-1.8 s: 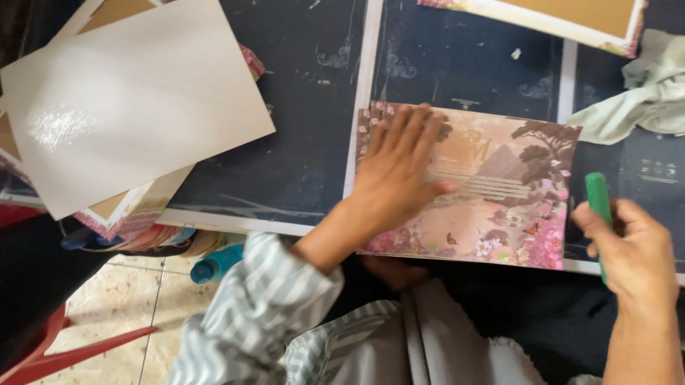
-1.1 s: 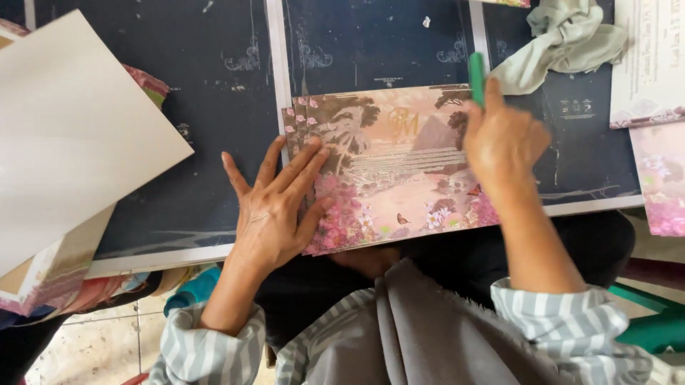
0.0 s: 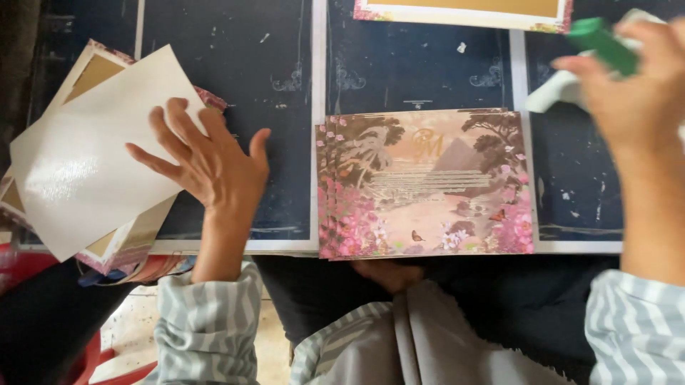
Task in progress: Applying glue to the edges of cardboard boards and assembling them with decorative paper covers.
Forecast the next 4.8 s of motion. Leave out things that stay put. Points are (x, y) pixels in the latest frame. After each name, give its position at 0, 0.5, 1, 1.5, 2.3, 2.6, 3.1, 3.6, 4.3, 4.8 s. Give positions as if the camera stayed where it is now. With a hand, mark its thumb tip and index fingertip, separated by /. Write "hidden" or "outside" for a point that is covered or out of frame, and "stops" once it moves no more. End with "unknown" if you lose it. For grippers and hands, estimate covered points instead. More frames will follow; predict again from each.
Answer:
green plastic tool: (608, 48) (490, 233) (484, 138) (610, 259) (607, 230) (590, 231) (578, 233) (555, 262) (553, 146) (487, 95)
floral printed sheet with white back: (109, 152) (63, 154) (339, 63) (464, 166) (437, 181) (418, 187) (435, 186) (442, 186) (432, 182) (432, 182)
brown board with floral edges: (466, 9) (466, 126) (441, 193) hidden hidden hidden hidden hidden hidden hidden
left hand: (260, 131)/(214, 128) (136, 158)/(122, 172) (214, 221)/(194, 229) (346, 222)/(336, 225) (346, 231)/(334, 231) (342, 235)/(332, 232) (349, 235)/(342, 209) (365, 171)/(352, 120) (346, 161)/(336, 114) (353, 152)/(341, 102)
right hand: (545, 61)/(611, 27) (527, 184)/(522, 156) (447, 160)/(432, 141) (569, 229)/(585, 227) (535, 236)/(553, 236) (523, 238)/(537, 239) (526, 241)/(550, 236) (523, 275)/(542, 233) (551, 165)/(557, 134) (497, 128)/(480, 84)

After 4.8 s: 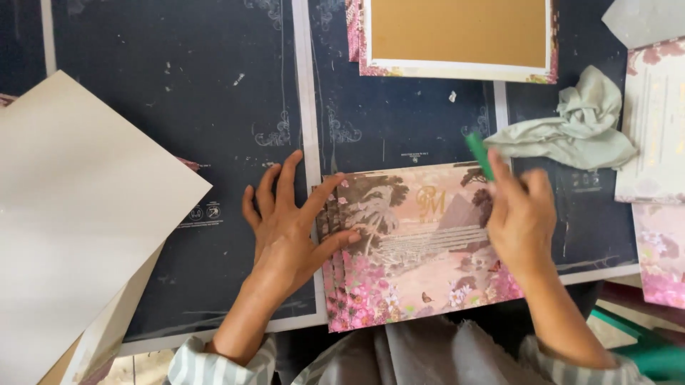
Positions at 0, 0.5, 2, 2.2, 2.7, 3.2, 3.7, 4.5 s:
green plastic tool: (485, 164) (505, 92) (610, 242) (613, 287) (576, 284) (576, 282) (565, 289) (551, 287)
floral printed sheet with white back: (70, 225) (70, 225) (503, 176) (475, 226) (457, 236) (457, 245) (424, 240) (450, 252)
left hand: (357, 229)/(343, 176) (319, 217)/(303, 194) outside (371, 335)/(354, 329) (354, 309)/(346, 309) (356, 315)/(346, 311) (351, 313)/(338, 313) (371, 319)/(389, 295)
right hand: (490, 191)/(483, 160) (474, 120)/(534, 50) (537, 246)/(552, 245) (549, 271)/(559, 275) (525, 281)/(535, 280) (524, 283)/(535, 279) (516, 292)/(529, 283) (519, 289)/(530, 284)

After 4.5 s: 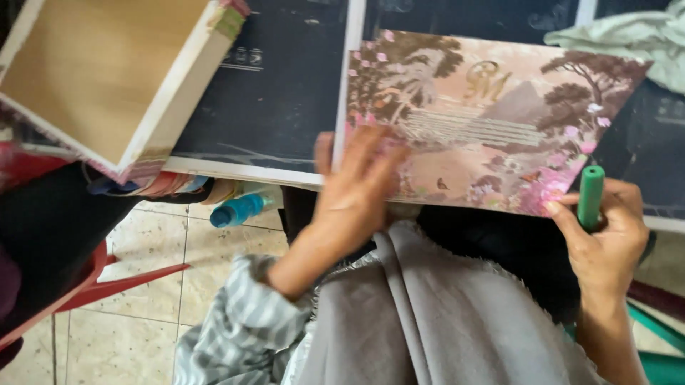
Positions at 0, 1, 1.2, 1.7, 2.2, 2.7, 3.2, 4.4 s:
green plastic tool: (590, 200) (587, 178) (596, 160) (435, 75) outside outside outside (581, 102)
floral printed sheet with white back: (482, 126) (471, 132) (462, 133) (462, 133) (462, 133) (462, 133) (462, 133) hidden
floral printed sheet with white back: hidden hidden hidden hidden hidden (154, 59) (154, 59) outside
brown board with floral edges: hidden outside outside outside outside outside outside (474, 125)
left hand: (384, 178)/(405, 149) (462, 130)/(456, 57) (462, 131)/(455, 58) (417, 89)/(400, 29) (413, 89)/(404, 23) (415, 108)/(415, 48) (344, 104)/(332, 108) (365, 126)/(317, 133)
right hand: (552, 200)/(566, 195) (561, 193)/(571, 173) (580, 180)/(594, 160) (449, 95)/(446, 68) outside outside outside (522, 115)/(533, 99)

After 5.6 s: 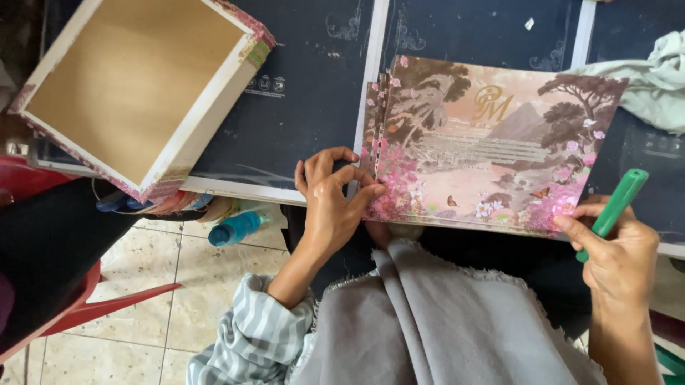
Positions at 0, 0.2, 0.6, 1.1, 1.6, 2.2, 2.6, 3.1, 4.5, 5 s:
green plastic tool: (611, 215) (606, 214) (596, 207) (582, 203) (574, 205) (426, 78) (414, 177) (573, 109) outside (564, 59)
floral printed sheet with white back: (492, 148) (485, 148) (465, 149) (474, 152) stops
floral printed sheet with white back: hidden hidden hidden hidden hidden hidden hidden (187, 67) (152, 85) (137, 90)
left hand: (382, 183)/(372, 188) (384, 186)/(373, 183) (382, 190)/(367, 186) (454, 203)/(469, 144) (459, 156)/(451, 93) (405, 141)/(403, 101) (391, 137)/(397, 104) (393, 136)/(396, 104) (236, 110)/(244, 132) (207, 118)/(221, 143)
right hand: (559, 215)/(576, 213) (554, 218)/(573, 217) (545, 216)/(567, 214) (547, 220)/(561, 216) (543, 222)/(559, 214) (442, 107)/(439, 83) (438, 208)/(437, 189) (600, 137)/(585, 107) outside (634, 47)/(607, 39)

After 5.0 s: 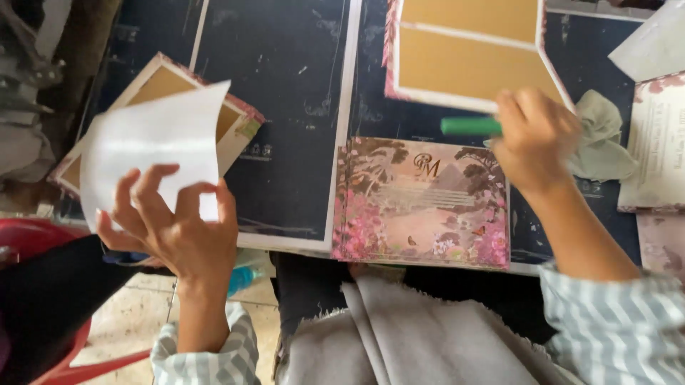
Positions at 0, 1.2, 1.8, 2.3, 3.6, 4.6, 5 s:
green plastic tool: (479, 126) (557, 227) (544, 225) (525, 223) (527, 224) (382, 118) (602, 132)
floral printed sheet with white back: (155, 160) (438, 176) (431, 181) (426, 181) (436, 186) (427, 193) (427, 193)
left hand: (204, 178)/(214, 197) (350, 210)/(346, 215) (355, 217)/(343, 215) (355, 217)/(343, 216) (429, 193)/(411, 139) (372, 175)/(366, 149) (370, 167)/(362, 148)
right hand: (525, 116)/(505, 112) (510, 220)/(527, 223) (500, 227)/(519, 226) (493, 225)/(510, 227) (501, 228)/(515, 227) (398, 141)/(389, 112) (567, 140)/(609, 129)

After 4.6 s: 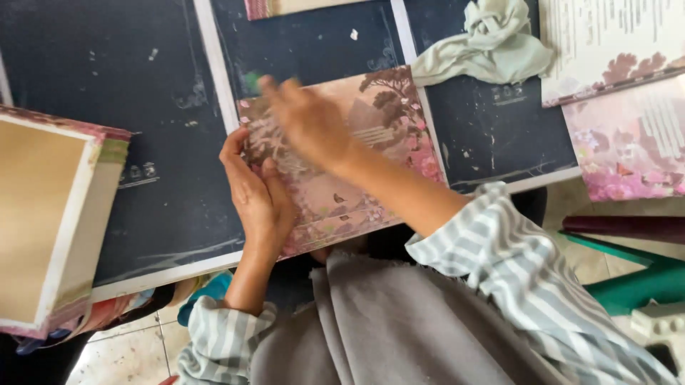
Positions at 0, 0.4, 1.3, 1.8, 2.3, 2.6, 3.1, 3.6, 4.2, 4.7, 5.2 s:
green plastic tool: (260, 87) (507, 24) outside outside outside (400, 205) (529, 111) (491, 154) (478, 149) (466, 141) (464, 136)
floral printed sheet with white back: hidden hidden outside outside outside outside (361, 91) (355, 160) (348, 159) (335, 162) (337, 162)
brown board with floral edges: hidden hidden outside outside outside (321, 114) (349, 230) hidden hidden hidden hidden
pale green cloth rag: (490, 48) (485, 34) (450, 36) stops
left hand: (265, 160)/(246, 134) (253, 155)/(240, 134) (166, 135)/(111, 135) (116, 204)/(82, 211) (35, 245)/(48, 253) outside (230, 220)/(228, 225) (288, 233)/(283, 236) (286, 233)/(278, 236) (290, 241)/(276, 246) (290, 243)/(254, 180)
right hand: (292, 107)/(264, 78) (475, 45)/(513, 18) outside (356, 24)/outside outside (400, 132)/(401, 158) (466, 116)/(485, 111) (443, 163)/(459, 163) (435, 169)/(450, 165) (427, 163)/(445, 159) (433, 162)/(448, 155)

